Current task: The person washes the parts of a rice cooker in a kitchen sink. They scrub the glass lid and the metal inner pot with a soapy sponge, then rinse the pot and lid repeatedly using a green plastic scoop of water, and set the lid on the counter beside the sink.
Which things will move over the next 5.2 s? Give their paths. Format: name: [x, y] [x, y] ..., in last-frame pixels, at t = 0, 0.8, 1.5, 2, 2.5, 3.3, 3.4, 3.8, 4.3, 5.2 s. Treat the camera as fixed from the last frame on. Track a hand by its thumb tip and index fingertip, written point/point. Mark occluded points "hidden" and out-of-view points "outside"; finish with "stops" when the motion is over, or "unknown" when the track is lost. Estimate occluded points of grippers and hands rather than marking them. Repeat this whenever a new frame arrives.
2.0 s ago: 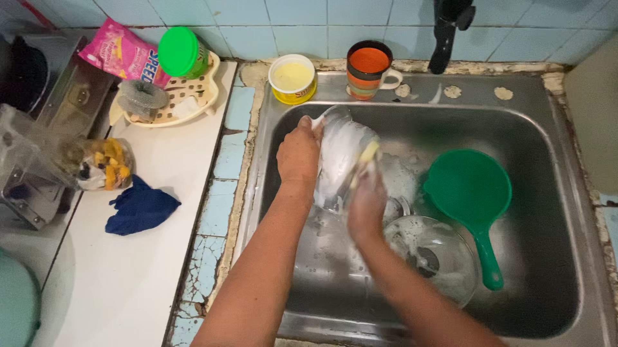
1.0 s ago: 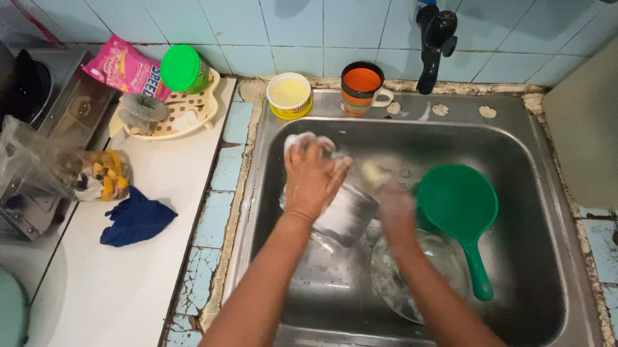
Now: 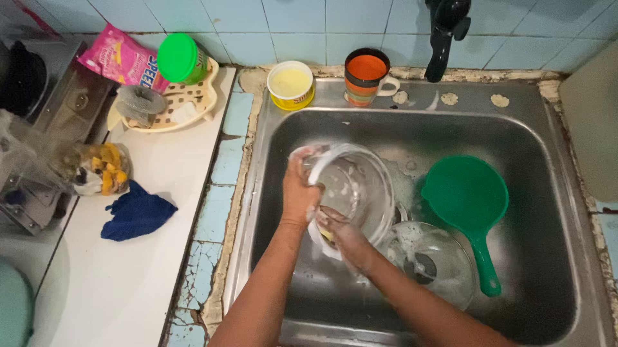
metal inner pot: [351, 199] [343, 211] [342, 209] [342, 216] [341, 221] [349, 207] stops
glass lid with black knob: [426, 266] [426, 266] [426, 266] [426, 266] [426, 266] [420, 271] [419, 269] [425, 289] [424, 302] [340, 239]
soapy yellow sponge: [326, 232] [326, 189] [340, 227] [354, 264] [399, 268] [398, 267] [397, 266] [412, 280] [438, 214] [368, 210]
left hand: [321, 190]/[313, 153] [302, 204]/[297, 167] [296, 201]/[299, 167] [305, 208]/[293, 175] [351, 282]/[346, 252] [384, 258]/[390, 256] [379, 256]/[387, 251] [378, 271]/[390, 277] [365, 274]/[373, 256] [276, 214]/[290, 200]
right hand: [326, 222]/[321, 216] [332, 204]/[331, 200] [340, 236]/[343, 232] [362, 275]/[356, 250] [400, 281]/[407, 260] [397, 279]/[407, 253] [397, 280]/[401, 255] [412, 298]/[412, 271] [439, 227]/[448, 207] [373, 223]/[363, 188]

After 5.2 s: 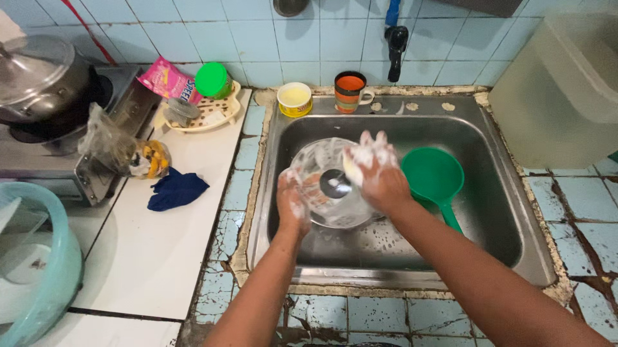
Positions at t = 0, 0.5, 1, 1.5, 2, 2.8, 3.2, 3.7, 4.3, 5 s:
glass lid with black knob: [335, 183] [327, 183] [336, 176] [350, 186] [332, 186] [348, 189] [329, 186] [341, 179] [328, 172] [335, 164]
soapy yellow sponge: [353, 168] [341, 184] [308, 177] [328, 152] [341, 167] [329, 159] [345, 181] [312, 184] [343, 141] [320, 152]
left hand: [289, 173]/[298, 167] [288, 174]/[291, 169] [289, 169]/[300, 163] [311, 178]/[310, 172] [294, 179]/[298, 170] [306, 179]/[312, 176] [295, 177]/[299, 171] [304, 171]/[307, 162] [303, 150]/[309, 156] [308, 145]/[313, 147]
right hand: [357, 178]/[349, 152] [347, 214]/[330, 190] [313, 198]/[300, 168] [324, 172]/[323, 141] [343, 183]/[337, 156] [336, 176]/[326, 150] [353, 200]/[335, 175] [312, 202]/[308, 177] [339, 144]/[338, 137] [331, 168]/[324, 156]

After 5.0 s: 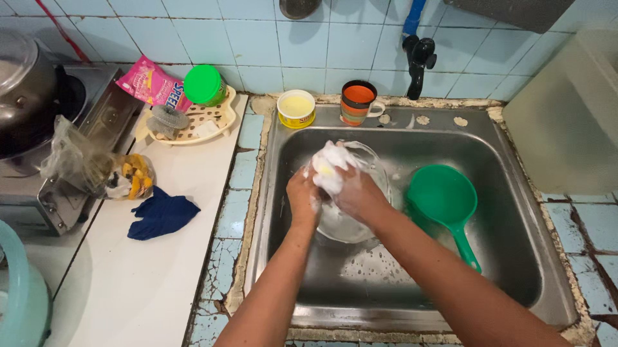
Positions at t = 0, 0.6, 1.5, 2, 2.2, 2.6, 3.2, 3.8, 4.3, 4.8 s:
glass lid with black knob: [348, 188] [356, 188] [354, 195] [355, 191] [353, 181] [360, 192] [364, 192] [362, 176] [366, 191] [361, 175]
soapy yellow sponge: [326, 168] [326, 155] [357, 143] [374, 159] [383, 180] [369, 153] [365, 144] [394, 159] [349, 164] [386, 180]
left hand: [315, 163]/[319, 164] [319, 166]/[322, 167] [326, 168]/[323, 163] [318, 165]/[321, 162] [307, 165]/[312, 164] [338, 188]/[342, 176] [326, 161]/[334, 166] [319, 172]/[327, 168] [338, 158]/[346, 161] [316, 156]/[321, 155]
right hand: [339, 187]/[332, 172] [326, 170]/[321, 153] [354, 144]/[364, 128] [384, 138]/[384, 133] [386, 167]/[379, 165] [375, 141]/[381, 130] [379, 131]/[378, 117] [405, 147]/[401, 143] [342, 140]/[346, 132] [387, 167]/[378, 171]

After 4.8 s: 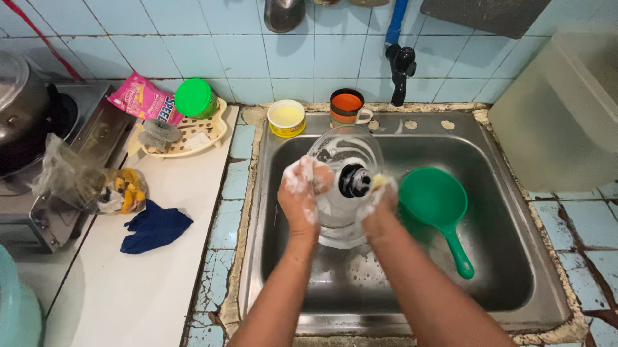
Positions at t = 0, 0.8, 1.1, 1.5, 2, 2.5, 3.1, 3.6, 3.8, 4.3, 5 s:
glass lid with black knob: [350, 179] [360, 193] [352, 189] [351, 180] [361, 190] [353, 192] [353, 176] [359, 190] [358, 191] [352, 180] [360, 192]
soapy yellow sponge: [378, 183] [341, 169] [371, 159] [377, 191] [350, 163] [370, 158] [385, 162] [340, 170] [350, 157] [378, 185] [338, 171]
left hand: [305, 162]/[310, 161] [331, 163]/[337, 167] [311, 158]/[320, 163] [306, 172]/[313, 171] [328, 164]/[337, 169] [314, 160]/[320, 164] [312, 171]/[320, 172] [332, 162]/[337, 165] [325, 159]/[331, 161] [308, 158]/[314, 157] [328, 164]/[335, 163]
right hand: [378, 171]/[369, 175] [333, 153]/[340, 134] [383, 139]/[382, 132] [369, 178]/[365, 180] [345, 139]/[351, 128] [381, 141]/[379, 140] [393, 150]/[390, 147] [332, 149]/[334, 133] [350, 137]/[354, 125] [369, 174]/[366, 173] [330, 152]/[335, 136]

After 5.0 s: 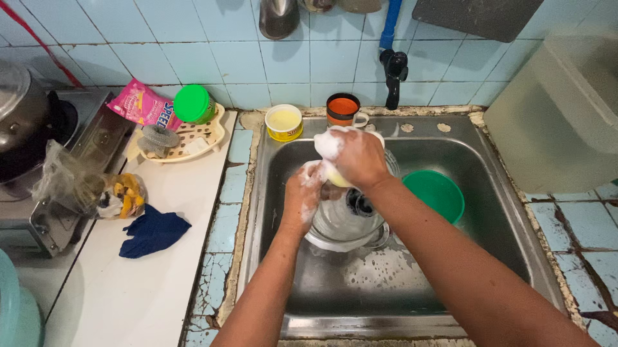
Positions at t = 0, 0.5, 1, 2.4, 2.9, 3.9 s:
glass lid with black knob: [356, 193] [341, 177] [333, 178] [331, 179] [347, 200] [351, 199]
soapy yellow sponge: [335, 173] [372, 160] [340, 188] [332, 217] [328, 174] [375, 152]
left hand: [324, 165]/[332, 165] [290, 157]/[303, 159] [285, 169]/[296, 170] [279, 167]/[294, 171] [313, 176]/[314, 170] [325, 178]/[328, 181]
right hand: [327, 154]/[332, 138] [385, 146]/[383, 141] [339, 218]/[347, 190] [347, 233]/[347, 228] [346, 191]/[337, 178] [370, 146]/[374, 146]

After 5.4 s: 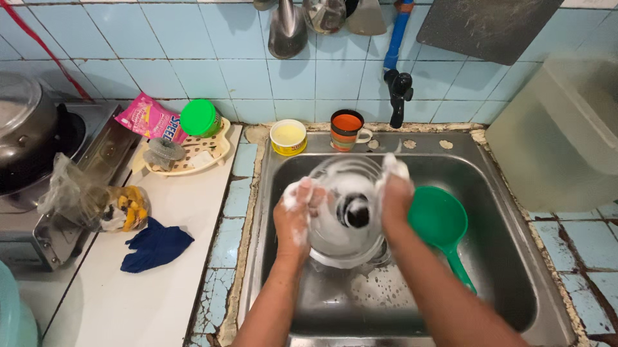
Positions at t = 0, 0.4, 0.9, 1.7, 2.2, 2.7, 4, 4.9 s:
glass lid with black knob: [350, 208] [359, 209] [350, 213] [338, 212] [360, 216] [331, 211] [336, 201] [330, 199]
soapy yellow sponge: [389, 173] [376, 153] [395, 182] [325, 247] [356, 179] [345, 202] [310, 230] [330, 220]
left hand: [307, 182]/[317, 185] [330, 188]/[333, 199] [305, 183]/[314, 188] [296, 200]/[311, 198] [315, 200]/[327, 194] [280, 196]/[299, 192] [285, 186]/[301, 187] [280, 182]/[300, 185]
right hand: [388, 164]/[384, 172] [370, 149]/[374, 154] [385, 179]/[382, 183] [335, 259]/[321, 248] [341, 186]/[362, 156] [338, 219]/[329, 201] [325, 246]/[321, 227] [342, 250]/[339, 240]

